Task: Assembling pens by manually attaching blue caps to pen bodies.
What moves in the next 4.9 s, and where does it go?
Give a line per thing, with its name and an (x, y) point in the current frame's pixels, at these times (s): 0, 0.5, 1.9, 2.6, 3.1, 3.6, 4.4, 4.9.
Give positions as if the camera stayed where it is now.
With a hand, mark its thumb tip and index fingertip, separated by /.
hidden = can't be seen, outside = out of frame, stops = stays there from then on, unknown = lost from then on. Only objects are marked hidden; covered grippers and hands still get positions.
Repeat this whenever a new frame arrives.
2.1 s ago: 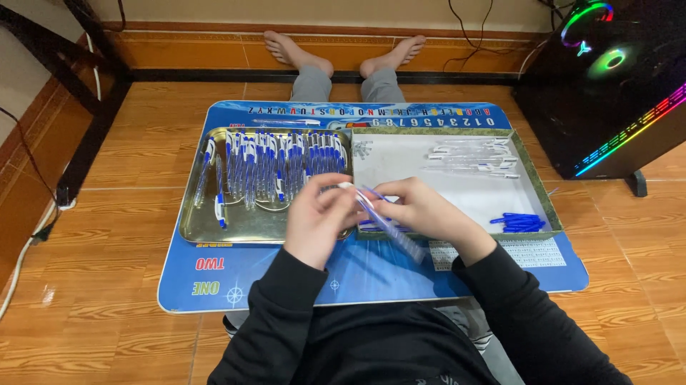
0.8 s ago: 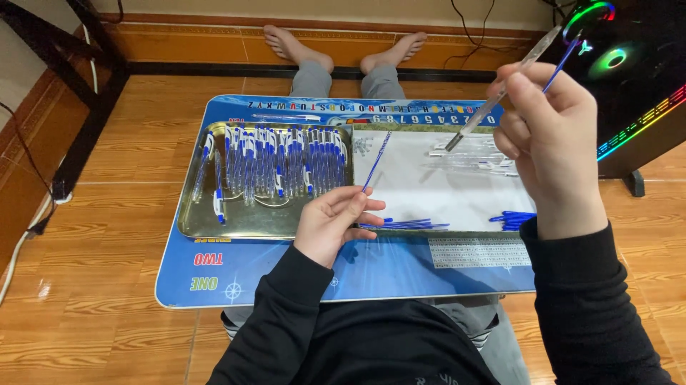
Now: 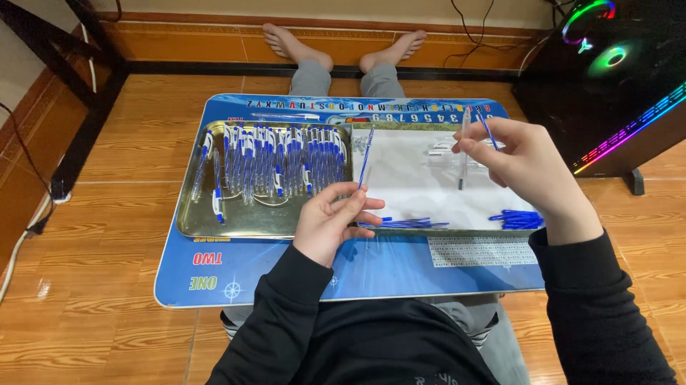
blue ink refill: (487, 130) (474, 160) (503, 196) (478, 147) (399, 131) (367, 133) (393, 148) (388, 197)
clear pen barrel: (464, 148) (472, 167) hidden hidden hidden hidden hidden hidden
blue ink refill: (366, 159) (364, 158) (359, 159) (358, 160) (368, 172) (371, 169) (375, 162) (386, 219)
left hand: (361, 197)/(366, 188) (360, 193)/(365, 188) (356, 194)/(362, 189) (355, 193)/(361, 190) (363, 202)/(365, 201) (364, 204)/(368, 203) (339, 193)/(348, 191) (241, 164)/(242, 156)
right hand: (466, 146)/(459, 146) (461, 170)/(467, 166) (492, 217)/(494, 206) (466, 154)/(468, 143) (375, 135)/(375, 159) (355, 150)/(355, 161) (373, 163)/(366, 139) (388, 219)/(388, 217)

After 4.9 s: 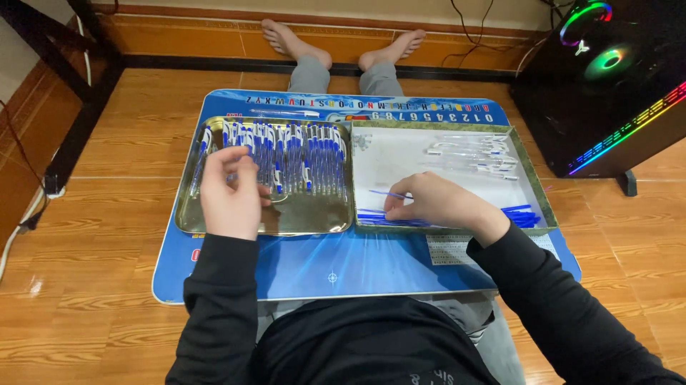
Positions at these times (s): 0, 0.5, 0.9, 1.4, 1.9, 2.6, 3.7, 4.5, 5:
blue ink refill: (390, 195) (392, 200) (463, 169) (536, 187) (537, 181) (452, 169) (471, 190) (443, 209) (440, 191)
blue pen cap: (372, 213) (373, 218) (431, 180) (510, 210) (514, 198) stops
clear pen barrel: hidden hidden hidden hidden hidden hidden (370, 196) (385, 202) (389, 206)
blue pen cap: hidden hidden hidden hidden hidden hidden (334, 159) (354, 177) (381, 183)
left hand: (245, 160)/(245, 152) (260, 177)/(252, 166) (266, 183)/(257, 170) (245, 185)/(253, 175) (224, 176)/(228, 164) (229, 174)/(216, 170) (365, 182)/(364, 167) (383, 196)/(380, 175) (395, 207)/(392, 191)
right hand: (390, 217)/(390, 214) (391, 219)/(390, 217) (462, 190)/(455, 185) (538, 211)/(540, 208) (545, 205)/(544, 197) (443, 179)/(444, 185) (478, 160)/(426, 182) (413, 186)/(386, 199) (435, 179)/(403, 199)

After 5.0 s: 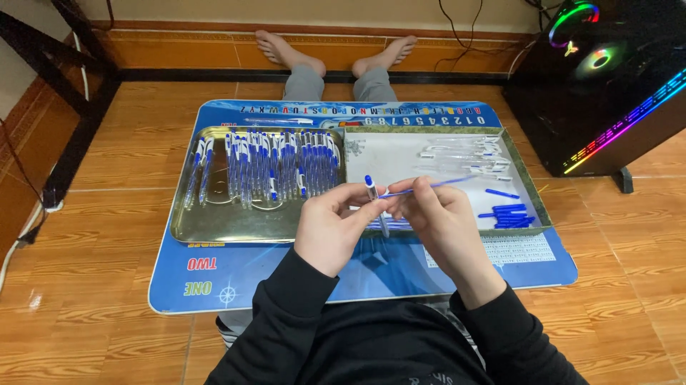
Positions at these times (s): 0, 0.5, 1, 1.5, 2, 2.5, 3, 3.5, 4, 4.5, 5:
blue ink refill: (427, 187) (427, 175) (501, 190) (506, 199) (487, 200) (445, 135) (482, 104) (482, 156) (480, 139) (422, 125) (380, 135)
clear pen barrel: (376, 203) (387, 207) (371, 211) (378, 216) (371, 223) (414, 129) (469, 111) (463, 152) hidden hidden hidden
blue pen cap: (369, 181) (421, 192) (464, 201) (499, 208) (501, 206) (503, 203) (505, 200) (505, 200) hidden hidden hidden
blue ink refill: hidden hidden hidden hidden hidden (381, 181) (389, 161) (374, 158) (374, 160) (393, 172) (393, 171)
left hand: (383, 205)/(381, 189) (395, 216)/(390, 201) (377, 215)/(385, 203) (382, 221)/(390, 209) (353, 194)/(354, 180) (366, 195)/(381, 196) (366, 194)/(379, 192) (360, 190)/(376, 192) (365, 194)/(375, 195) (381, 206)/(388, 210) (382, 207)/(391, 210)
right hand: (421, 176)/(391, 196) (409, 178)/(393, 183) (491, 200)/(494, 197) (504, 224)/(504, 216) (464, 204)/(454, 202) (409, 148)/(407, 136) (470, 113)/(472, 103) (473, 162)/(475, 154) (455, 143)/(448, 148) (404, 126)/(399, 132) (366, 153)/(365, 156)

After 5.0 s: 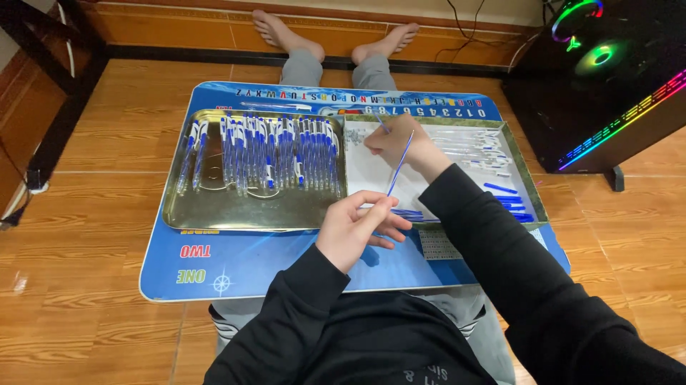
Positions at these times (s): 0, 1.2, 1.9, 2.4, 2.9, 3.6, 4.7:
blue ink refill: (384, 126) (397, 141) hidden hidden hidden (436, 135) (434, 164)
blue ink refill: (400, 164) (373, 158) hidden hidden hidden hidden hidden
clear pen barrel: hidden hidden hidden hidden hidden (262, 150) (375, 180)
left hand: (388, 201)/(395, 204) (357, 188)/(330, 167) (321, 162)/(312, 152) (292, 158)/(291, 161) (272, 170)/(261, 153) (257, 167)/(251, 159) (380, 186)/(371, 180)
right hand: (369, 145)/(368, 148) (371, 159)/(362, 134) (503, 46)/(478, 59) unknown

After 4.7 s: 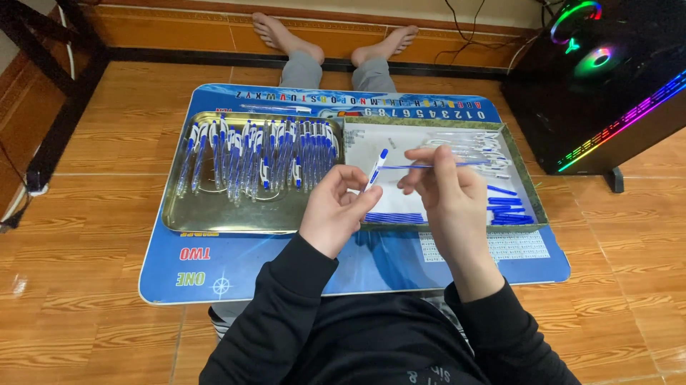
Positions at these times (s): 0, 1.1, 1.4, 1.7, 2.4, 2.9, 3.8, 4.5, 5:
blue ink refill: (429, 166) (408, 179) (413, 179) (427, 163) (475, 162) (525, 149) (530, 197) (450, 203) (516, 139)
clear pen barrel: (371, 182) (374, 189) (368, 189) (389, 190) (400, 189) (394, 204) (387, 215) (410, 206) (476, 127)
blue pen cap: (384, 154) (384, 155) (375, 146) (408, 160) (430, 153) (480, 151) (504, 200) stops
left hand: (376, 188)/(367, 182) (383, 187)/(378, 169) (376, 187)/(368, 168) (391, 198)/(389, 180) (390, 196)/(398, 190) (386, 202)/(398, 205) (387, 213)/(396, 196) (369, 189)/(369, 178) (358, 192)/(375, 191)
right hand: (446, 149)/(405, 158) (414, 168)/(383, 173) (424, 160)/(395, 148) (410, 167)/(386, 167) (434, 164)/(417, 168) (486, 154)/(477, 149) (515, 216)/(515, 212) (408, 218)/(400, 180) (471, 136)/(453, 123)

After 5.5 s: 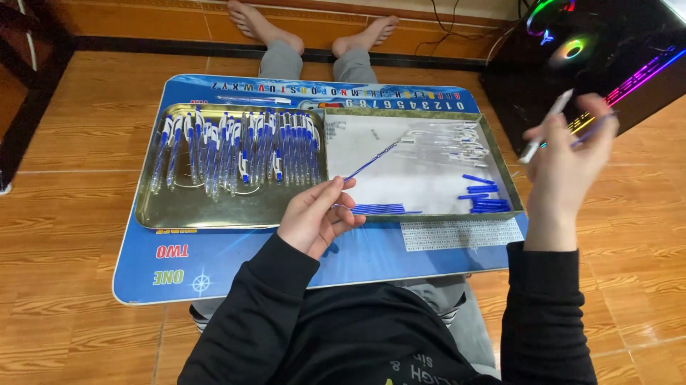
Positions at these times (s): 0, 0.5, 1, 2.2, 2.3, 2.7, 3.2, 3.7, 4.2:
blue ink refill: (587, 133) (482, 111) (408, 130) hidden hidden hidden (369, 155) (383, 169) (381, 183)
clear pen barrel: (547, 126) (470, 122) stops
blue ink refill: (372, 161) (367, 163) (353, 156) (331, 154) (328, 153) (332, 154) (345, 155) (378, 173) (366, 205)
left hand: (335, 180)/(353, 181) (335, 179)/(349, 180) (333, 178)/(343, 181) (318, 179)/(330, 186) (317, 179)/(329, 185) (320, 179)/(333, 185) (336, 182)/(345, 190) (330, 182)/(341, 185) (319, 179)/(335, 180)
right hand: (553, 116)/(573, 100) (472, 127)/(470, 121) (375, 129)/(362, 137) (361, 134)/(370, 141) (369, 149)/(382, 155) (343, 139)/(357, 136) (351, 161)/(339, 163) (380, 175)/(379, 158) (373, 201)/(374, 199)

